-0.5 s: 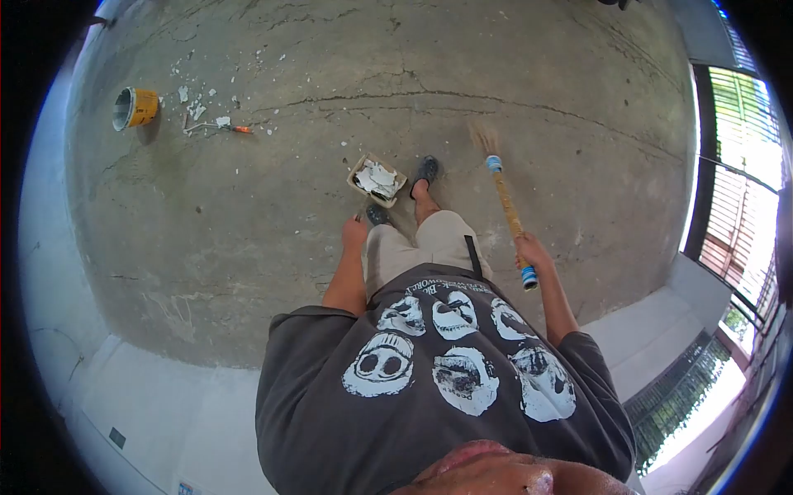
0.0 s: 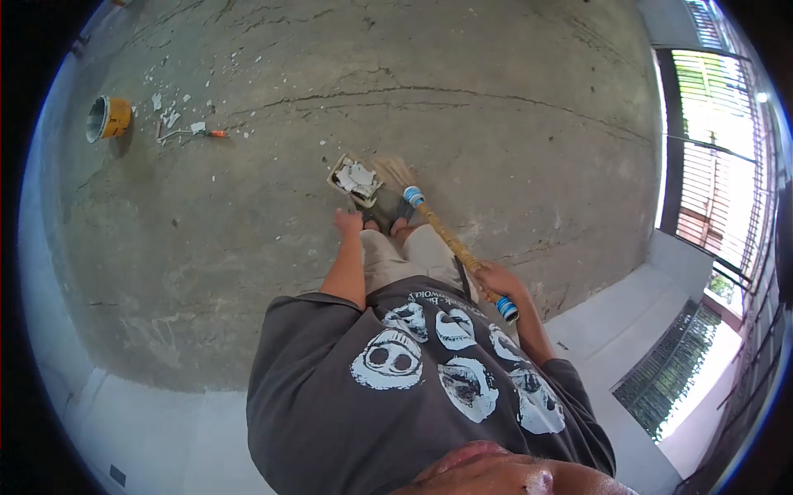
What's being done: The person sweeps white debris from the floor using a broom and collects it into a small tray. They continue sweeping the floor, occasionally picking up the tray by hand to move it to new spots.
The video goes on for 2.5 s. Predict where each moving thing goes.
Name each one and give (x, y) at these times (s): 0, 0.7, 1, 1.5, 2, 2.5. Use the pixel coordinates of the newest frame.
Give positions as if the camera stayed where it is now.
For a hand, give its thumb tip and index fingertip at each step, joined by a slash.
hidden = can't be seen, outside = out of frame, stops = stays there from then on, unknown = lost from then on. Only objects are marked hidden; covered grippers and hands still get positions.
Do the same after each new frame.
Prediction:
stick broom with bamboo handle: (442, 231) (470, 220) (447, 161) (392, 122) (379, 149) (422, 235)
small beige dustpan tray with debris: (356, 179) (354, 181) (352, 177) (359, 188) (366, 228) (363, 242)
left hand: (357, 209)/(341, 208) (355, 218)/(344, 227) (360, 221)/(349, 228) (378, 233)/(374, 234) (389, 252)/(389, 253) (390, 250)/(388, 253)
right hand: (476, 272)/(476, 274) (499, 269)/(500, 263) (505, 205)/(504, 191) (462, 140)/(456, 126) (442, 160)/(440, 148) (480, 236)/(479, 223)

